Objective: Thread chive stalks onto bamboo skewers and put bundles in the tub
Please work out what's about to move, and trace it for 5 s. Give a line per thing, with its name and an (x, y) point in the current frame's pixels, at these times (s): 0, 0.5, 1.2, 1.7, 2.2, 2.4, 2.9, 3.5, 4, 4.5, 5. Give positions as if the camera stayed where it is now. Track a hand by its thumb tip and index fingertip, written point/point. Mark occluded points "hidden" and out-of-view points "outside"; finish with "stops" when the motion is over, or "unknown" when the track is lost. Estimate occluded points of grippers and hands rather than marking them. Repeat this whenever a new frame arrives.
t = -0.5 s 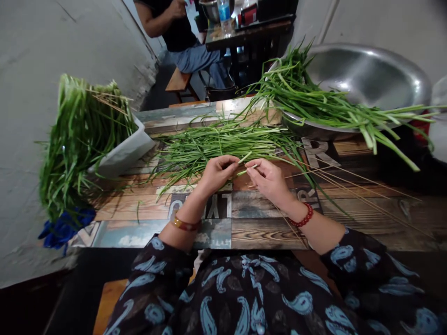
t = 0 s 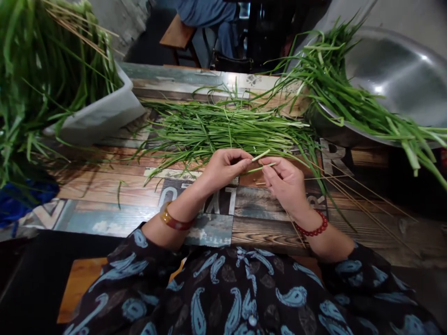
bamboo skewer: (285, 208) (283, 210) (286, 217) (283, 221) (284, 220) (285, 220) (285, 221) (289, 222) (287, 217) (294, 219) (294, 216)
small bunch of chive stalks: (237, 169) (241, 168) (242, 177) (242, 176) (240, 177) (244, 175) (241, 175) (244, 174) (248, 171) (249, 173) (251, 171)
left hand: (253, 162)/(255, 166) (251, 162)/(251, 164) (266, 170)/(258, 170) (260, 163)/(254, 171) (238, 142)/(233, 156) (254, 160)/(252, 165) (254, 167)/(255, 171) (252, 164)/(248, 167) (255, 168)/(253, 174) (255, 171)/(252, 177) (258, 172)/(250, 178)
right hand: (262, 166)/(260, 165) (259, 168)/(257, 157) (255, 170)/(256, 174) (249, 172)/(254, 175) (249, 175)/(250, 175) (254, 170)/(254, 172) (251, 175)/(253, 181) (254, 172)/(252, 174) (258, 167)/(258, 167) (272, 155)/(267, 161) (273, 158)/(269, 162)

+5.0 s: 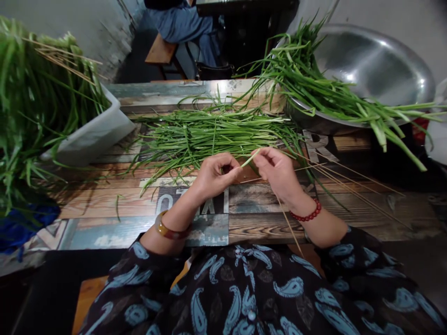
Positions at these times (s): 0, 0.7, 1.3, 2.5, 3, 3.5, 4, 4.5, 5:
bamboo skewer: (281, 205) (287, 204) (279, 201) (284, 208) (287, 205) (285, 204) (277, 204) (267, 204) (263, 203)
small bunch of chive stalks: (237, 169) (239, 169) (231, 164) (237, 173) (238, 168) (239, 166) (234, 172) (226, 170) (232, 173)
left hand: (244, 169)/(237, 176) (246, 170)/(238, 178) (240, 162)/(239, 165) (243, 171)/(238, 179) (240, 167)/(240, 174) (239, 165)/(238, 172) (247, 168)/(246, 173) (238, 157)/(239, 159) (247, 164)/(243, 169)
right hand: (253, 154)/(254, 159) (270, 143)/(258, 158) (257, 157)/(253, 150) (251, 165)/(250, 167) (254, 158)/(253, 161) (261, 150)/(257, 158) (250, 163)/(248, 166) (245, 174)/(240, 173) (245, 170)/(246, 168)

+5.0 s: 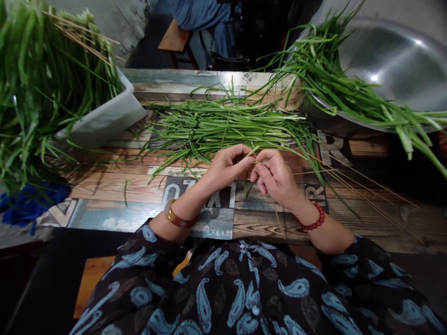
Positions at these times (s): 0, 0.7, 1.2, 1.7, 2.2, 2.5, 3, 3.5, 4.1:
bamboo skewer: (272, 200) (284, 200) (285, 202) (285, 202) (285, 201) (286, 201) (282, 200) stops
left hand: (260, 160)/(254, 165) (254, 155)/(254, 160) (254, 157)/(249, 163) (254, 157)/(249, 162) (252, 157)/(249, 161) (251, 158)/(250, 162) (253, 160)/(251, 165) (260, 164)/(257, 174) (253, 168)/(253, 176)
right hand: (257, 166)/(258, 163) (258, 161)/(256, 159) (258, 164)/(250, 164) (257, 165)/(249, 162) (258, 165)/(248, 162) (257, 164)/(249, 165) (255, 164)/(256, 166) (257, 162)/(258, 152) (256, 161)/(254, 165)

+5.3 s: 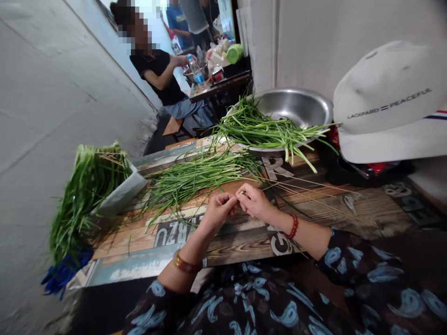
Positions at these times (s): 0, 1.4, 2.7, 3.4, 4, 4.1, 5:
bamboo skewer: (272, 223) (263, 218) (252, 208) (252, 209) (248, 208) stops
left hand: (241, 196)/(237, 206) (227, 187)/(230, 188) (227, 187)/(230, 189) (228, 188)/(231, 189) (227, 190)/(229, 194) (228, 190)/(230, 194) (225, 189)/(226, 199)
right hand: (237, 195)/(237, 197) (236, 192)/(239, 195) (232, 189)/(231, 191) (233, 190)/(231, 191) (230, 190)/(234, 184) (229, 190)/(234, 183) (233, 195)/(237, 197)

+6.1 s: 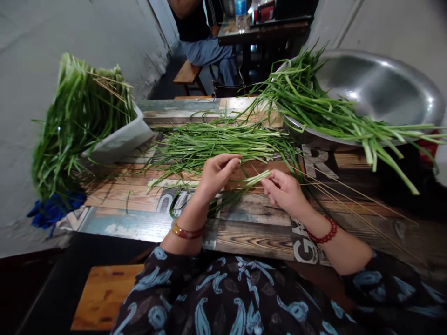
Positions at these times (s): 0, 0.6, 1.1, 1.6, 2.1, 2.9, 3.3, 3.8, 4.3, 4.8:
chive stalk: hidden (230, 155) (223, 166) (223, 174) (227, 176) (230, 177) stops
left hand: (241, 160)/(244, 160) (256, 155)/(256, 154) (246, 162)/(249, 161) (248, 167)/(248, 172) (250, 169)/(252, 171) (251, 170)/(253, 172) (252, 171)/(253, 173) (251, 170)/(253, 172) (251, 171)/(254, 172) (249, 171)/(250, 174)
right hand: (261, 179)/(264, 182) (258, 183)/(259, 180) (260, 181)/(259, 180) (259, 180)/(254, 176) (258, 178)/(252, 172) (259, 178)/(253, 173) (260, 178)/(252, 173) (259, 179)/(252, 173) (259, 179)/(252, 174) (258, 178)/(256, 168)

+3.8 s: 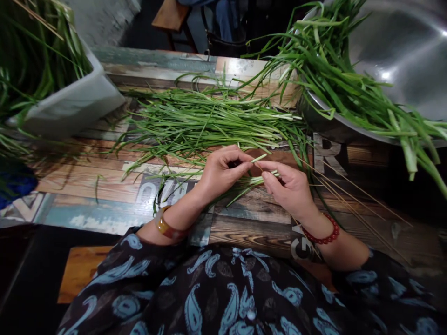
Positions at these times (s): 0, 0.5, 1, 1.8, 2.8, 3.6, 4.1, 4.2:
chive stalk: (227, 171) (227, 171) (228, 172) (232, 179) hidden hidden hidden hidden
chive stalk: hidden hidden hidden hidden (224, 140) (222, 144) (220, 166) (221, 165)
left hand: (255, 163)/(256, 166) (254, 164)/(256, 166) (251, 164)/(252, 167) (258, 174)/(260, 179) (255, 149)/(253, 149) (254, 149)/(248, 153) (252, 162)/(247, 165) (253, 162)/(248, 166)
right hand: (263, 175)/(253, 166) (262, 174)/(253, 166) (261, 172)/(258, 160) (260, 172)/(258, 167) (258, 172)/(256, 174) (258, 172)/(256, 174) (263, 171)/(261, 172) (262, 171)/(260, 172)

